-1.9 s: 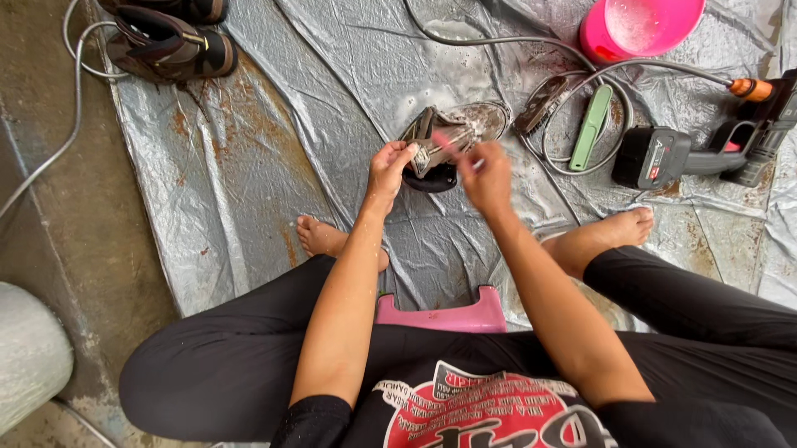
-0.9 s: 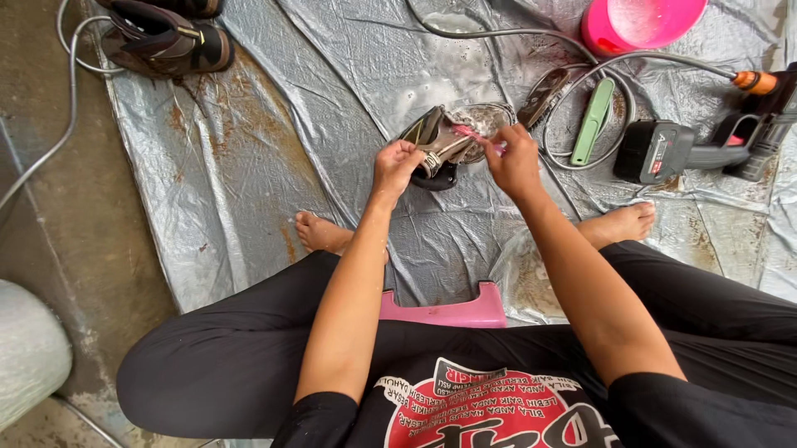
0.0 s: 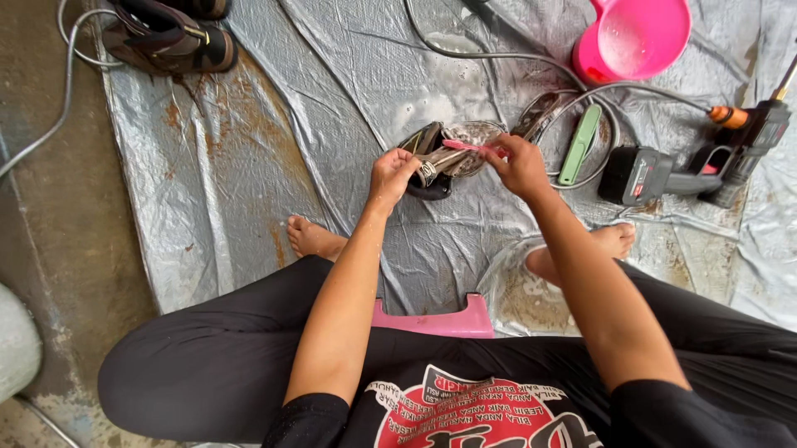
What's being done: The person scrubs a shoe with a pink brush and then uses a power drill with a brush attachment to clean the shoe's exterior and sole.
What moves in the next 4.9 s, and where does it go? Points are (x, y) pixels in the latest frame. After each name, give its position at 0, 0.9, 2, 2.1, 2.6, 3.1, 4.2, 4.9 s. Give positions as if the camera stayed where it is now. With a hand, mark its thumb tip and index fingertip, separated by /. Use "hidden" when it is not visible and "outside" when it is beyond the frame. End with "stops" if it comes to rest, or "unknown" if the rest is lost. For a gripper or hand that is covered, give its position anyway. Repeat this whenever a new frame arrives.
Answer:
pink toothbrush: (472, 147) (484, 148) (468, 161) (479, 155) (484, 158) (483, 157) (490, 156) (497, 153)
left hand: (419, 162)/(416, 161) (420, 164)/(415, 163) (423, 164)/(420, 165) (422, 163)/(419, 164) (424, 163)/(419, 164) (423, 163)/(418, 163) (423, 150)/(414, 152) (421, 123)/(436, 124)
right hand: (482, 154)/(485, 147) (492, 150)/(506, 151) (462, 168)/(473, 172) (478, 165)/(490, 171) (484, 171)/(499, 178) (486, 166)/(502, 175) (495, 166)/(511, 171) (509, 157)/(513, 159)

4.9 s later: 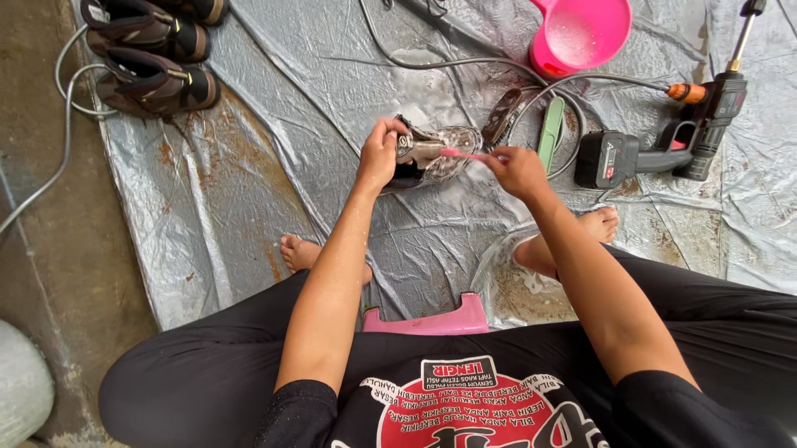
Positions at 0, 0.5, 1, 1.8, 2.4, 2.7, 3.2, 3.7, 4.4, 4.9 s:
pink toothbrush: (468, 156) (460, 174) (461, 163) (589, 63) (426, 189) (433, 181) (442, 165) (455, 152) (448, 158) (468, 154)
left hand: (391, 134)/(405, 133) (416, 157)/(407, 138) (416, 151)/(407, 135) (409, 155)/(406, 140) (397, 159)/(390, 143) stops
right hand: (480, 157)/(485, 159) (468, 173)/(471, 172) (477, 163)/(475, 162) (603, 66)/(594, 52) (434, 208)/(432, 198) (445, 193)/(441, 186) (447, 182)/(445, 176) (468, 162)/(465, 155) (458, 176)/(454, 168) (469, 171)/(466, 163)

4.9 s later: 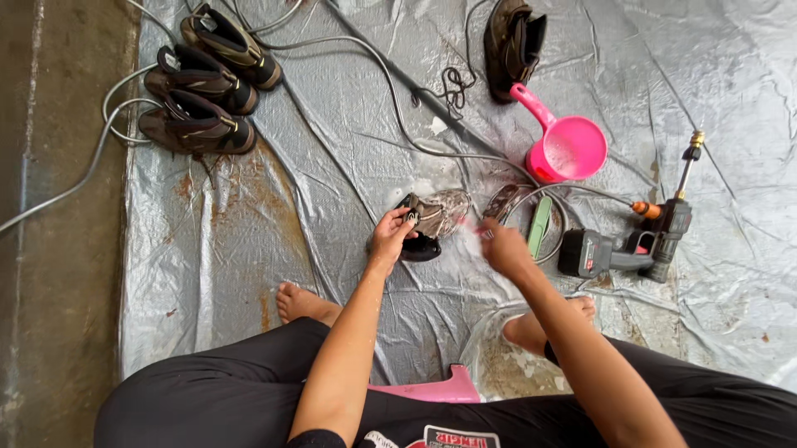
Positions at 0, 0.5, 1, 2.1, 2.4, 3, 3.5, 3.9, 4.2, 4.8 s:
pink toothbrush: (476, 228) (448, 241) (446, 242) (589, 152) (569, 167) (421, 237) (418, 228) (430, 226) (411, 225) (415, 224)
left hand: (414, 221)/(408, 208) (416, 223)/(410, 210) (414, 221)/(408, 208) (417, 219)/(411, 216) (410, 218)/(405, 218) (396, 225)/(396, 223) (397, 224)/(397, 218) stops
right hand: (476, 242)/(473, 235) (456, 249)/(453, 245) (452, 251)/(448, 246) (593, 166)/(588, 156) (577, 172)/(570, 167) (431, 241)/(430, 238) (429, 233)/(428, 229) (435, 234)/(434, 232) (417, 231)/(419, 229) (420, 230)/(422, 229)

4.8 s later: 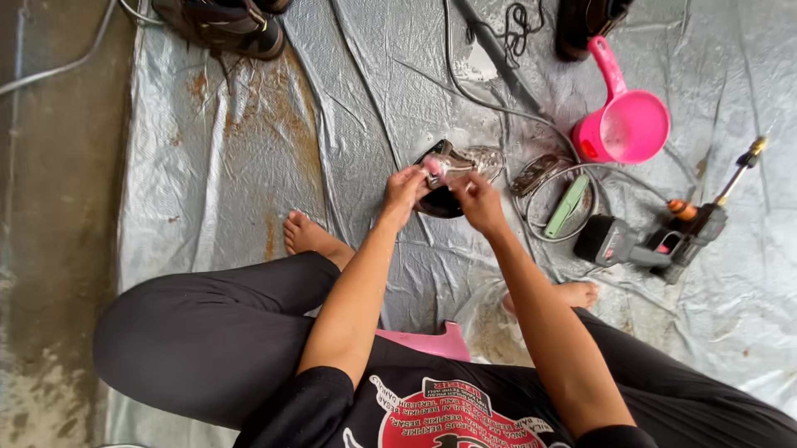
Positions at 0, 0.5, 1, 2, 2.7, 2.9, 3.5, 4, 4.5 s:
pink toothbrush: (447, 178) (456, 177) (441, 188) (458, 189) (449, 186) (505, 171) (608, 146) (551, 163) (483, 188)
soapy brown hiking boot: (455, 174) (457, 176) (457, 175) (457, 176) (456, 177) (458, 178) (471, 176) (456, 179) (438, 203)
left hand: (428, 170)/(427, 167) (430, 170)/(430, 168) (425, 170)/(428, 167) (425, 169)/(425, 167) (425, 170)/(424, 167) (425, 165)/(422, 162) (472, 171)/(497, 139) (468, 158)/(459, 154) (451, 168)/(449, 170)
right hand: (451, 185)/(453, 184) (460, 183)/(467, 183) (446, 196)/(448, 196) (462, 197)/(465, 196) (454, 191)/(455, 192) (511, 183)/(515, 180) (619, 151)/(619, 158) (550, 182)/(549, 169) (495, 200)/(493, 193)

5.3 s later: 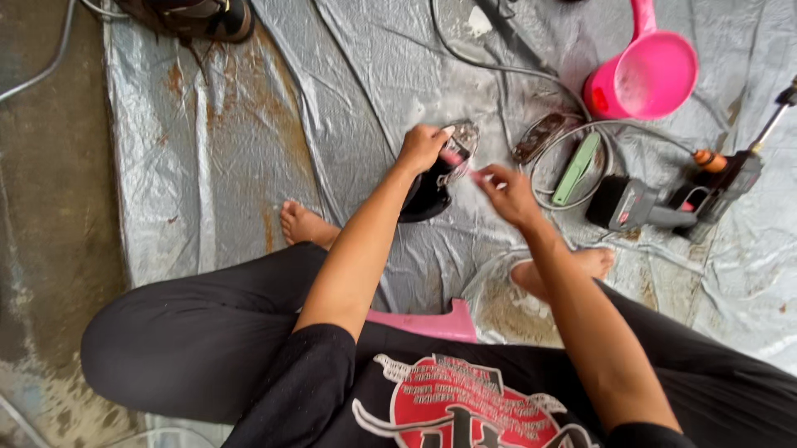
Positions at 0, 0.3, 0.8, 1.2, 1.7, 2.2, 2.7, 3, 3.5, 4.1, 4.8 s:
pink toothbrush: (468, 171) (458, 176) (467, 164) (472, 165) (475, 167) (471, 170) (463, 177) (470, 171) (473, 176) (464, 174) (454, 177)
left hand: (449, 133)/(442, 145) (439, 132)/(443, 141) (442, 140)/(442, 154) (450, 145)/(443, 158) (452, 179)/(450, 148) (453, 179)/(449, 142) (452, 176)/(447, 144) (440, 159)/(441, 152) (438, 140)/(437, 143) (431, 147)/(431, 153) (425, 155)/(425, 162)
right hand: (476, 179)/(473, 172) (468, 186)/(467, 183) (477, 178)/(476, 175) (481, 174)/(482, 172) (484, 172)/(483, 169) (478, 175)/(478, 172) (473, 185)/(472, 180) (480, 181)/(480, 177) (482, 186)/(480, 183) (474, 181)/(473, 181) (463, 184)/(463, 184)

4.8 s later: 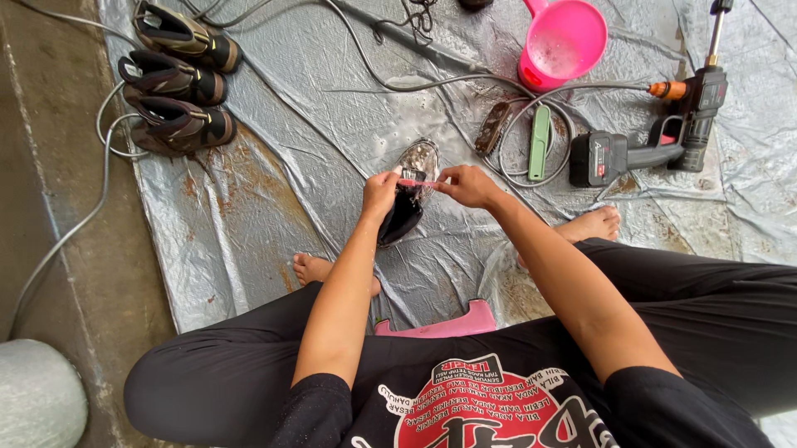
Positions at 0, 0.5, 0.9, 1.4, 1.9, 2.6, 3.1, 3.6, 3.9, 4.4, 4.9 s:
pink toothbrush: (425, 184) (428, 189) (425, 179) (445, 135) (573, 58) (403, 159) (404, 168) (399, 181) (411, 186) stops
soapy brown hiking boot: (408, 193) (408, 189) (407, 189) (421, 170) (419, 167) (415, 162) (421, 167) (422, 172) (428, 176) (431, 181) (425, 183)
left hand: (398, 175)/(402, 181) (398, 172)/(401, 175) (405, 192)/(393, 179) (410, 187)/(394, 168) (396, 156)/(387, 149) (386, 141)/(392, 146) (387, 151)/(398, 160) (391, 166)/(402, 167) (398, 175)/(405, 173) stops
right hand: (434, 187)/(437, 187) (439, 196)/(437, 202) (410, 203)/(425, 208) (449, 157)/(457, 150) (576, 60)/(576, 54) (414, 165)/(407, 159) (418, 178)/(411, 172) (411, 191)/(406, 185) (427, 191)/(421, 185) stops

